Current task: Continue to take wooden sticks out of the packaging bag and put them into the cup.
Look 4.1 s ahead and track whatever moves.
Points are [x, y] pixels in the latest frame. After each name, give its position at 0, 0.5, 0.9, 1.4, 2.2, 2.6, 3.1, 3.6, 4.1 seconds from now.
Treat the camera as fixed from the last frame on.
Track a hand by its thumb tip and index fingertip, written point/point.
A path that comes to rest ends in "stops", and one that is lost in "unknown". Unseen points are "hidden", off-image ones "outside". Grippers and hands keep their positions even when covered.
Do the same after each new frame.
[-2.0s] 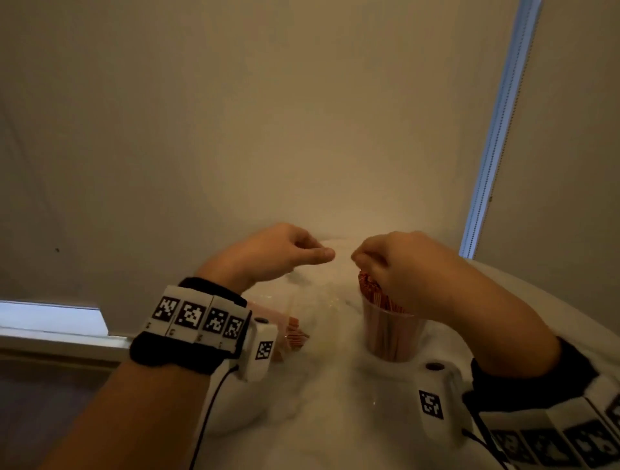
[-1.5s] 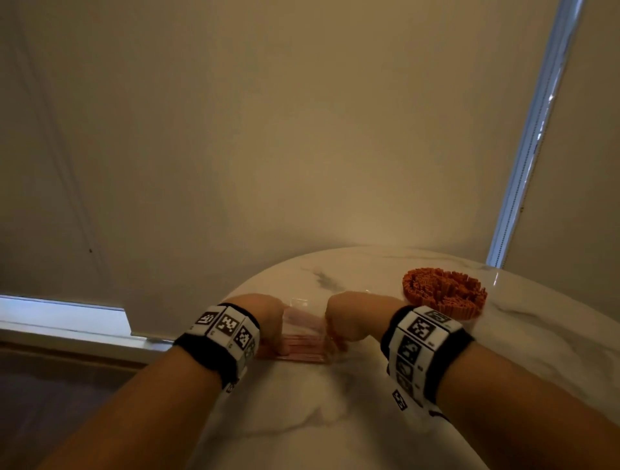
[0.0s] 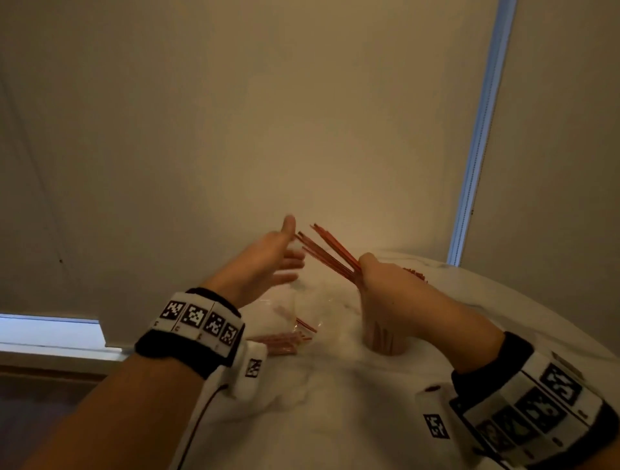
bundle of red wooden sticks: [337, 258] [356, 254] [374, 248] [379, 247] [402, 223] [420, 229] [402, 252] [399, 258] [400, 267]
left hand: [293, 216]/[301, 243] [317, 216]/[328, 216] [346, 215]/[362, 220] [373, 219]/[361, 242] [377, 216]/[385, 240] [399, 256]/[370, 246] [407, 304]/[380, 265] stops
right hand: [361, 284]/[361, 282] [355, 262]/[373, 269] [378, 256]/[387, 263] [375, 262]/[386, 259] [380, 208]/[377, 230] [401, 218]/[403, 230] [378, 246]/[393, 256] [376, 251]/[383, 252] [383, 248]/[385, 250]

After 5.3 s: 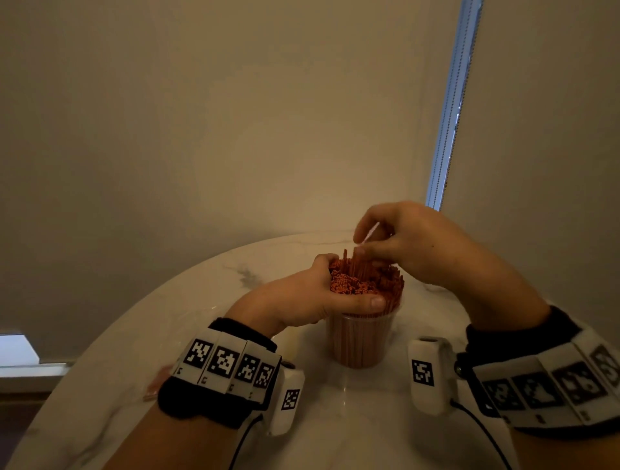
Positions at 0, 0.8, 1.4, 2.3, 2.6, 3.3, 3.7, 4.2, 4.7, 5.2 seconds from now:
clear plastic packaging bag: [159, 381] [159, 381] [159, 381] [159, 381] [159, 381] [198, 353] [210, 350] [272, 321] hidden hidden
bundle of red wooden sticks: hidden hidden hidden hidden hidden hidden [259, 313] [292, 226] [347, 234] [352, 209]
left hand: [379, 298]/[341, 259] [382, 300]/[341, 255] [369, 324]/[338, 251] [305, 252]/[294, 242] [190, 340]/[164, 337] [191, 376]/[170, 341] [183, 366]/[177, 338] [227, 166]/[274, 194] [329, 192]/[342, 227] [317, 198]/[330, 227]
right hand: [354, 247]/[355, 241] [346, 263]/[343, 266] [336, 279]/[340, 266] [327, 242]/[319, 247] [270, 332]/[259, 339] [241, 362]/[251, 355] [289, 334]/[293, 335] [316, 249]/[318, 249] [337, 253]/[363, 254] [348, 212]/[379, 176]

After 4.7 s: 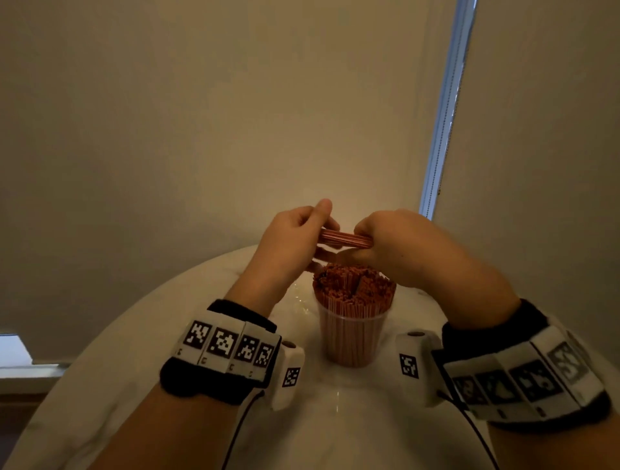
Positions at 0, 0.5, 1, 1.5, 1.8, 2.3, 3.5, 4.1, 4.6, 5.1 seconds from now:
bundle of red wooden sticks: [342, 238] [347, 214] [392, 207] [366, 241] [354, 253] [363, 264] [364, 274] hidden hidden hidden
left hand: [326, 198]/[338, 231] [314, 204]/[326, 232] [365, 234]/[345, 228] [367, 308]/[348, 265] [365, 305]/[356, 263] [370, 305]/[353, 267] [368, 303]/[345, 266] [365, 307]/[343, 261] [367, 304]/[342, 267] [314, 185]/[316, 212]
right hand: [332, 257]/[357, 258] [343, 217]/[373, 184] [369, 202]/[369, 206] [341, 244]/[348, 246] [330, 250]/[341, 256] [339, 247]/[343, 242] [344, 268]/[350, 259] [345, 264]/[327, 264] [369, 273]/[333, 270] [369, 268]/[352, 267]

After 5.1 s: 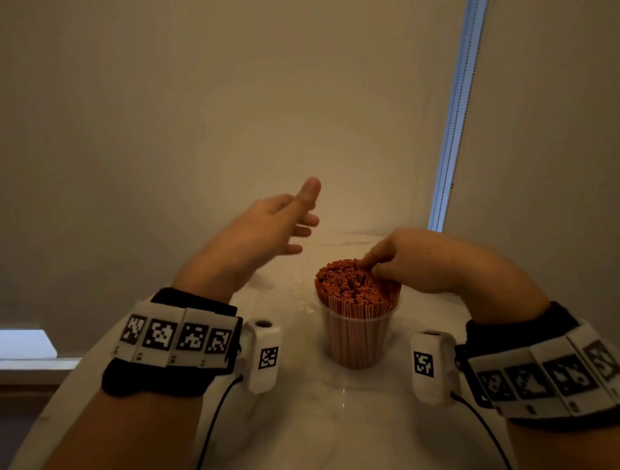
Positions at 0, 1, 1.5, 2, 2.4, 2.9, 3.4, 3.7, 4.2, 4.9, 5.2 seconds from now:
clear plastic packaging bag: [286, 308] [224, 332] [225, 334] [227, 332] [224, 332] [256, 341] hidden hidden hidden hidden hidden
bundle of red wooden sticks: hidden hidden hidden [237, 330] [259, 313] [300, 252] [362, 201] [374, 196] [360, 230] [362, 242] [356, 255]
left hand: [312, 180]/[317, 208] [208, 350]/[188, 343] [193, 370]/[179, 362] [201, 368]/[192, 353] [201, 366]/[190, 354] [301, 202]/[306, 233] [340, 212]/[357, 234] [345, 206]/[368, 228] [381, 316]/[353, 250] [376, 315]/[353, 261] [374, 313]/[354, 263]
right hand: [373, 266]/[355, 265] [248, 353]/[254, 350] [251, 364]/[257, 355] [261, 336]/[261, 329] [281, 322]/[289, 326] [303, 255]/[302, 271] [358, 188]/[352, 192] [365, 190]/[359, 184] [348, 222]/[348, 222] [344, 239]/[349, 237] [337, 254]/[348, 253]

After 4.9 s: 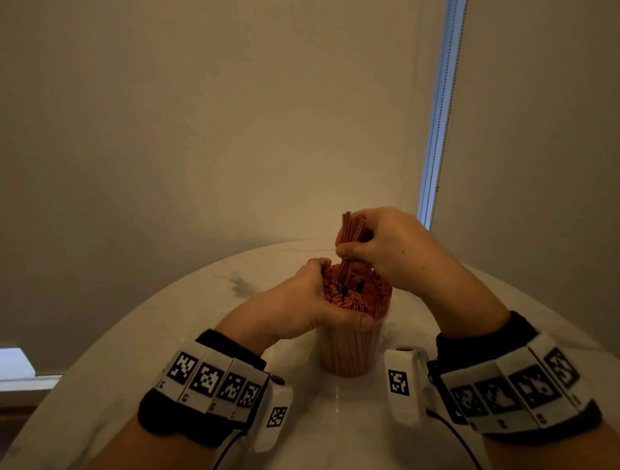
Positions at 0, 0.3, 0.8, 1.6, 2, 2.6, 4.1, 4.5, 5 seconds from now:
clear plastic packaging bag: hidden hidden hidden hidden hidden hidden [210, 345] [217, 346] [254, 336]
bundle of red wooden sticks: [351, 248] [346, 262] [337, 268] hidden hidden hidden hidden hidden hidden
small bunch of red wooden sticks: hidden hidden hidden hidden hidden hidden [213, 369] [255, 311] [374, 247]
left hand: [367, 322]/[342, 267] [366, 321]/[344, 269] [363, 324]/[352, 277] [369, 321]/[335, 261] [367, 322]/[337, 264] [368, 324]/[327, 252] [169, 377]/[163, 367] [169, 377]/[163, 363] [280, 265]/[267, 268]
right hand: [333, 245]/[338, 243] [326, 261]/[337, 260] [323, 281]/[330, 276] [341, 257]/[322, 256] [341, 264]/[324, 260] [336, 271]/[336, 270] [253, 371]/[254, 377] [261, 294]/[260, 300] [371, 215]/[380, 217]

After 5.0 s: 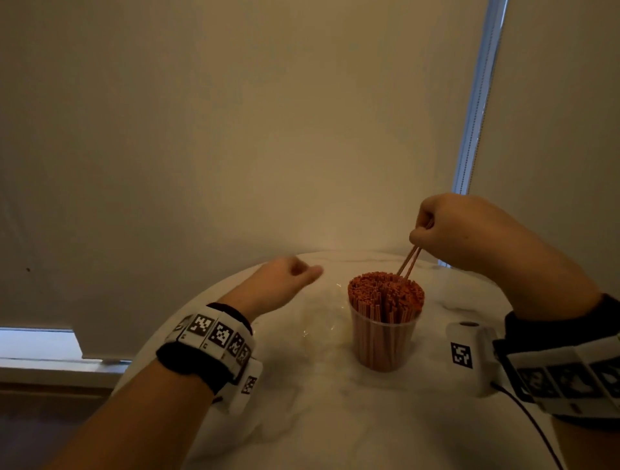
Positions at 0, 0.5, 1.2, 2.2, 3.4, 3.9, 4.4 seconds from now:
clear plastic packaging bag: [302, 328] hidden hidden hidden [276, 298] [273, 236] [272, 254]
small bunch of red wooden sticks: [411, 259] [393, 262] hidden hidden hidden hidden hidden
left hand: [329, 269]/[313, 272] [403, 321]/[372, 266] [400, 320]/[384, 277] [396, 322]/[366, 275] [239, 314]/[239, 319] [245, 283]/[249, 268] [244, 237]/[239, 253]
right hand: [410, 232]/[417, 234] [384, 229]/[383, 229] [368, 282]/[367, 282] [372, 275]/[365, 263] [275, 357]/[321, 360] [260, 256]/[306, 244] [283, 261]/[306, 257]

